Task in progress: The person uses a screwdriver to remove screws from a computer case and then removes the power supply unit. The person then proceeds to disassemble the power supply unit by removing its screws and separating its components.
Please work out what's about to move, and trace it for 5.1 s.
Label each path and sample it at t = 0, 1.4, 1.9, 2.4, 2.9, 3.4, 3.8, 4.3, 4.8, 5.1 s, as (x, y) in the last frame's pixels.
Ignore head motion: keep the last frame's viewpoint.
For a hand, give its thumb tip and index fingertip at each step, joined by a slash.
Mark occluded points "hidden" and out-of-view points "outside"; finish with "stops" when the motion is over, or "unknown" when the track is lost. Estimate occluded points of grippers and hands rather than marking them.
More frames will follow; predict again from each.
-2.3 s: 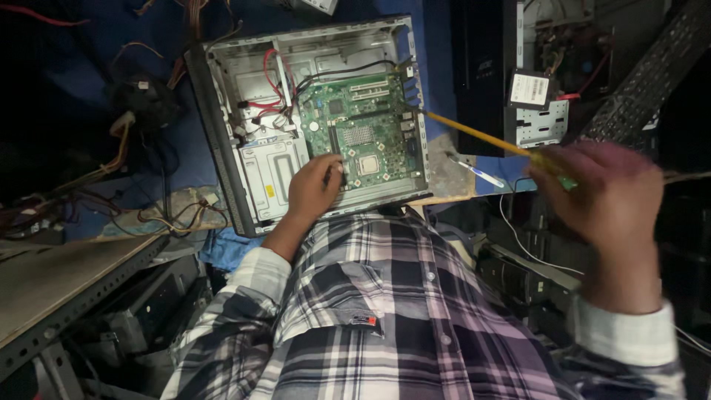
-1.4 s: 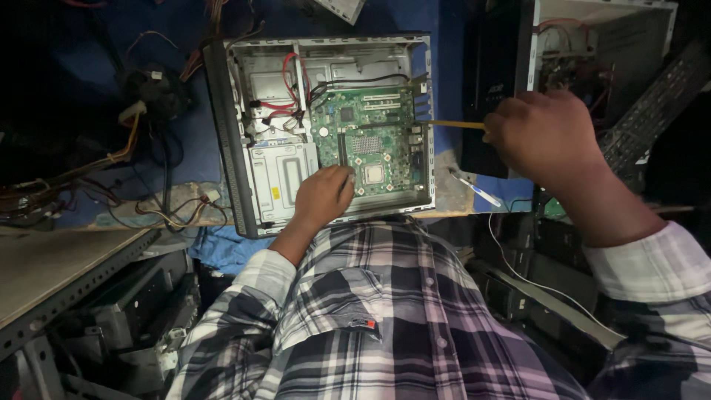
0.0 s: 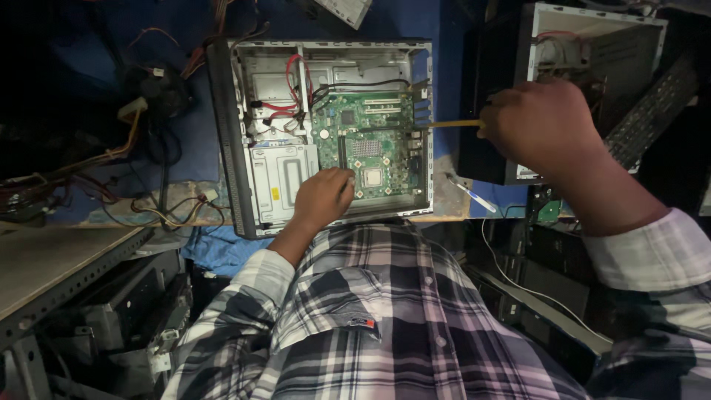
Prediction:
long yellow screwdriver: (469, 123) (468, 124) (467, 125) (469, 126) (467, 122) (461, 115) (465, 110) (465, 109) (465, 109) (463, 130)
left hand: (350, 183)/(351, 177) (352, 186)/(353, 176) (351, 186)/(352, 177) (352, 186)/(352, 176) (353, 184)/(353, 174) (353, 180)/(353, 171) (372, 155)/(373, 138) (457, 111)/(460, 85) (457, 124)/(465, 98) (455, 133)/(465, 86)
right hand: (485, 133)/(499, 124) (485, 134)/(498, 127) (484, 134)/(498, 125) (483, 134)/(500, 126) (493, 126)/(492, 112) (490, 113)/(496, 100) (508, 64)/(524, 89) (469, 96)/(477, 94) (449, 111)/(486, 112) (471, 143)/(474, 115)

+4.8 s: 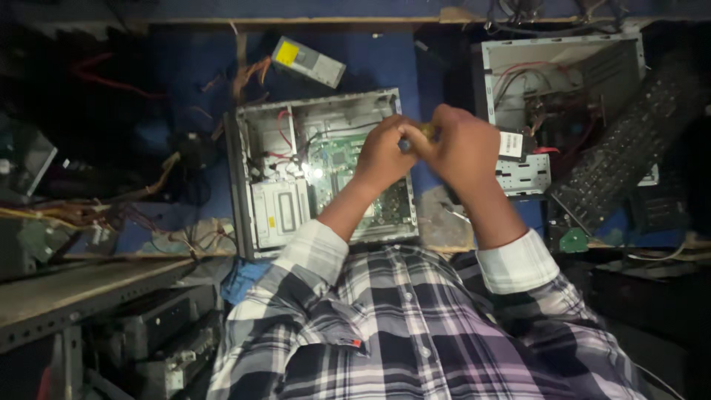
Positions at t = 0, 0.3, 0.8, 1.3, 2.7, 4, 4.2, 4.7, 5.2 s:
long yellow screwdriver: (422, 131) (415, 144) (411, 148) (416, 148) (418, 138) (426, 171) (416, 188) (447, 192) (425, 182)
left hand: (425, 147)/(423, 124) (420, 152)/(416, 113) (418, 153)/(418, 112) (419, 154)/(423, 129) (409, 149)/(421, 134) (410, 173)/(421, 161) (410, 197)/(422, 190) (370, 210)/(374, 203) (305, 215)/(291, 200)
right hand: (403, 132)/(436, 130) (414, 148)/(408, 125) (406, 152)/(405, 133) (413, 150)/(411, 130) (411, 138)/(424, 128) (426, 180)/(436, 166) (434, 224)/(448, 211) (440, 232)/(446, 221) (424, 218)/(436, 207)

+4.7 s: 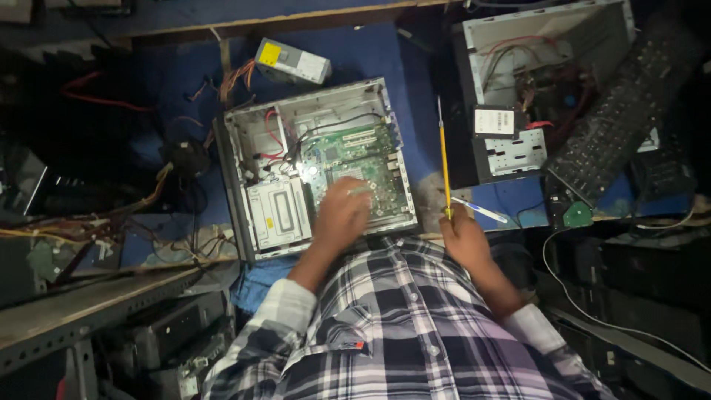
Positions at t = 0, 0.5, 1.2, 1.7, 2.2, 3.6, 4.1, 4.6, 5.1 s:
long yellow screwdriver: (447, 178) (428, 169) (431, 157) stops
gray power supply with cables: (292, 62) (292, 62) (292, 62) (292, 62) (292, 62) (292, 62) (292, 62) (309, 55) (307, 58)
left hand: (367, 203)/(370, 195) (304, 213)/(288, 199) (303, 211)/(293, 200) (305, 208)/(296, 196) (345, 241)/(338, 230) (322, 215)/(321, 208) (316, 165)/(313, 147) (301, 61)/(314, 41) (298, 68)/(305, 40)
right hand: (444, 219)/(450, 207) (429, 206)/(441, 193) (422, 202)/(441, 194) (400, 193)/(414, 177) (412, 198)/(421, 181) (413, 201)/(423, 186) stops

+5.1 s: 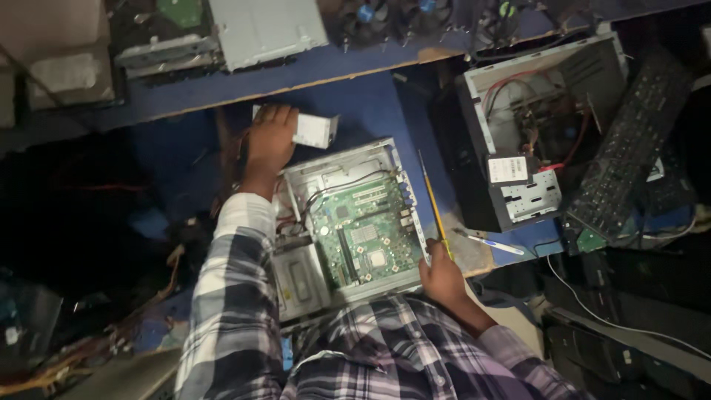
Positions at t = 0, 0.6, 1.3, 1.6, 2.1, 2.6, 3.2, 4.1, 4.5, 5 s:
long yellow screwdriver: (434, 209) (434, 209) (434, 209) (434, 209) (434, 209) (434, 209) (434, 209) (468, 248) (478, 264) (491, 279)
gray power supply with cables: (298, 128) (238, 203) (227, 342) (305, 309) (370, 301) (393, 294) (425, 286) (391, 293) (385, 304) (328, 278)
left hand: (289, 136)/(295, 109) (243, 223)/(199, 199) (216, 381)/(190, 305) (296, 309)/(303, 262) (371, 302)/(365, 277) (381, 316)/(372, 268) (409, 315)/(397, 261) (381, 316)/(347, 276) (379, 328)/(346, 280) (335, 303)/(295, 280)
right hand: (423, 260)/(429, 241) (418, 257)/(426, 239) (407, 262)/(422, 240) (383, 312)/(389, 242) (405, 285)/(402, 262) (430, 276)/(430, 267) (470, 256)/(469, 246) (485, 263)/(496, 253) (498, 274)/(507, 261) (513, 292)/(522, 277)

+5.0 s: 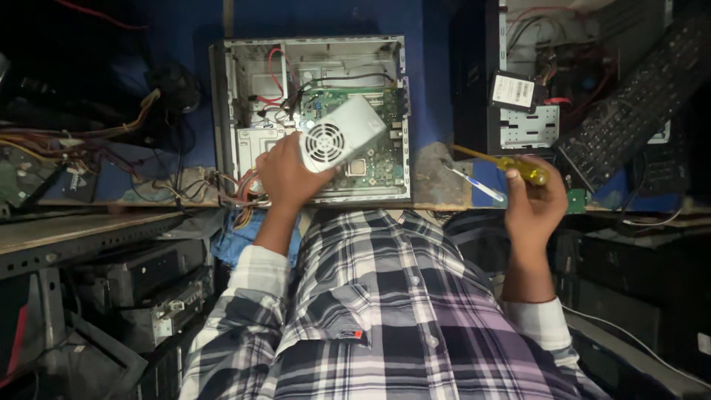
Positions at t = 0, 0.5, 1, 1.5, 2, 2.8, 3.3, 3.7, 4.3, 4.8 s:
long yellow screwdriver: (494, 160) (496, 152) (411, 149) (419, 133) (424, 122) (427, 123) (431, 123) (424, 122) (425, 125) (423, 129)
gray power supply with cables: (340, 133) (352, 139) (360, 145) (374, 138) stops
left hand: (337, 168)/(304, 136) (346, 169)/(316, 137) (348, 177)/(327, 130) (355, 164)/(342, 119) stops
right hand: (513, 172)/(524, 160) (514, 167)/(528, 154) (433, 156)/(444, 140) (436, 144)/(450, 128) (445, 131)/(459, 114) (449, 130)/(463, 113) (452, 128)/(465, 111) (443, 129)/(452, 113) (444, 131)/(455, 114) (441, 136)/(451, 120)

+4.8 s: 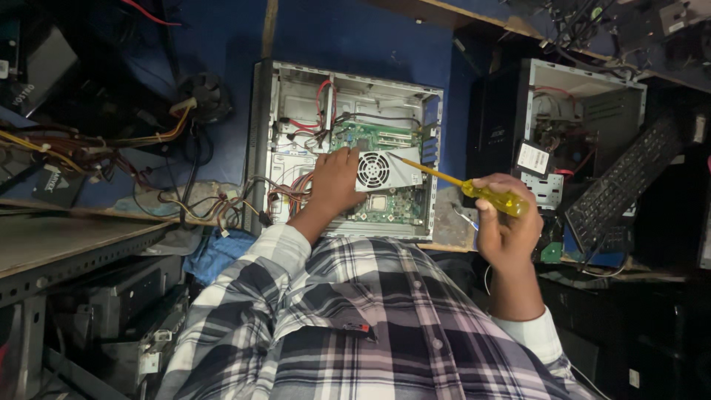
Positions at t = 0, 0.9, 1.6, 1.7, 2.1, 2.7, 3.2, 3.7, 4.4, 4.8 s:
long yellow screwdriver: (460, 184) (431, 143) (443, 141) (449, 144) (455, 143) (451, 141) (552, 212) (442, 241) (437, 235) (427, 206)
gray power supply with cables: (384, 169) (385, 167) (386, 169) (386, 168) (388, 167) (387, 169) (387, 164) (335, 182) (301, 192) (287, 122)
open computer case with green motherboard: (344, 151) (344, 151) (344, 151) (344, 151) (344, 151) (344, 151) (344, 151) (337, 146) (326, 132) (332, 85)
left hand: (361, 195)/(355, 150) (359, 196)/(357, 147) (364, 196)/(361, 146) (364, 195)/(361, 145) (361, 194)/(361, 145) (361, 196)/(359, 146) (370, 190)/(358, 150) (323, 214)/(297, 175) (294, 226)/(263, 190) (285, 161)/(248, 124)
right hand: (482, 196)/(494, 183) (445, 123)/(460, 132) (452, 125)/(471, 120) (456, 136)/(476, 124) (471, 153)/(459, 119) (459, 141)/(469, 124) (594, 203)/(583, 209) (387, 241)/(400, 226) (376, 220)/(394, 207) (369, 182)/(389, 172)

